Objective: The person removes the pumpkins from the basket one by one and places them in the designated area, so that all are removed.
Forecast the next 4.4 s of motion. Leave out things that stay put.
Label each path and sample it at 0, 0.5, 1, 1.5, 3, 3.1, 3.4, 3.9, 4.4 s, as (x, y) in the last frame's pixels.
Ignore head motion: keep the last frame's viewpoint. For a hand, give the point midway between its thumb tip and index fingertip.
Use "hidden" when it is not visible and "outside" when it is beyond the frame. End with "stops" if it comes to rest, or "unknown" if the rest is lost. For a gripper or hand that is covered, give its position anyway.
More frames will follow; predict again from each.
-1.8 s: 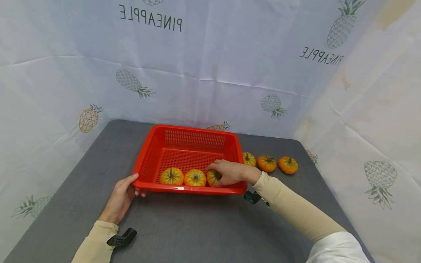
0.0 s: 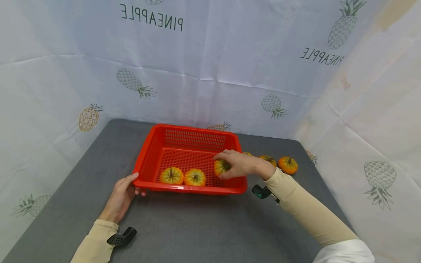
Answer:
small orange pumpkin: (223, 168) (224, 167) (226, 165) (229, 164) (239, 161) (240, 161) (245, 160) (251, 160) (252, 164)
right hand: (216, 170) (217, 169) (219, 167) (222, 166) (231, 165) (232, 164) (237, 162) (243, 163) (246, 166)

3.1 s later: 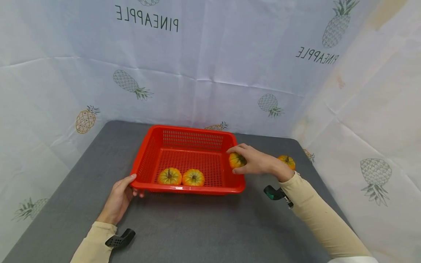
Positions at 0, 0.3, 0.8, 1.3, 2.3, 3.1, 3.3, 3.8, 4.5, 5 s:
small orange pumpkin: (238, 161) (243, 159) (248, 159) (250, 163) (251, 167) (248, 172) (248, 174) (248, 177) (248, 181) (248, 182)
right hand: (230, 164) (235, 162) (241, 162) (244, 165) (245, 171) (238, 176) (237, 177) (236, 181) (237, 184) (237, 185)

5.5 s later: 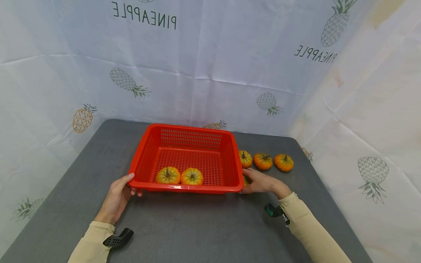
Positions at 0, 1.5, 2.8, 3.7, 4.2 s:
right hand: (235, 183) (245, 172) (230, 153) (207, 143) (196, 142)

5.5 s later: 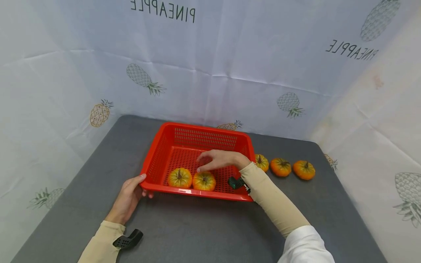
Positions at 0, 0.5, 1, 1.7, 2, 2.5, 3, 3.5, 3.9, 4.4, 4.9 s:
small orange pumpkin: (204, 181) (204, 181) (204, 181) (204, 181) (203, 180) (204, 180) (204, 179) (203, 176) (203, 172) stops
right hand: (197, 169) (196, 173) (198, 179) (198, 181) (198, 180) (198, 179) (198, 178) (197, 174) (196, 170) stops

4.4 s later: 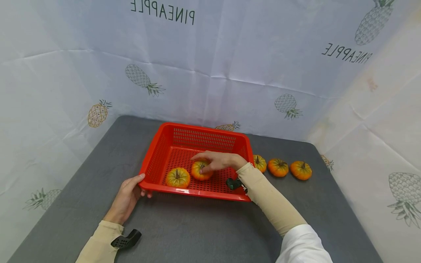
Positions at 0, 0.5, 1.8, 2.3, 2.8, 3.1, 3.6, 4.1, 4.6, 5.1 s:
small orange pumpkin: (202, 171) (203, 170) (201, 168) (204, 166) (207, 165) (207, 163) (210, 161) (213, 159) (218, 156) (222, 155)
right hand: (195, 168) (195, 168) (194, 165) (197, 163) (201, 161) (202, 159) (205, 156) (209, 154) (214, 152) (219, 150)

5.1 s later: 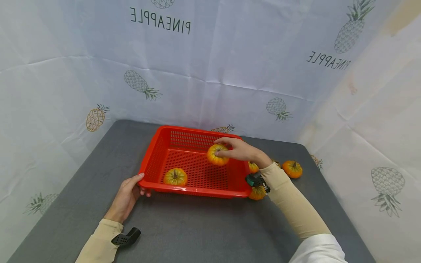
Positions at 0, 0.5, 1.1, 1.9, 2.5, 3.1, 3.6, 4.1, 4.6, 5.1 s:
small orange pumpkin: (218, 155) (221, 155) (227, 153) (236, 153) (240, 153) (244, 154) (248, 156) (253, 158) (257, 161) (260, 164)
right hand: (214, 150) (218, 150) (224, 148) (234, 147) (239, 147) (243, 149) (248, 150) (252, 153) (258, 156) (261, 158)

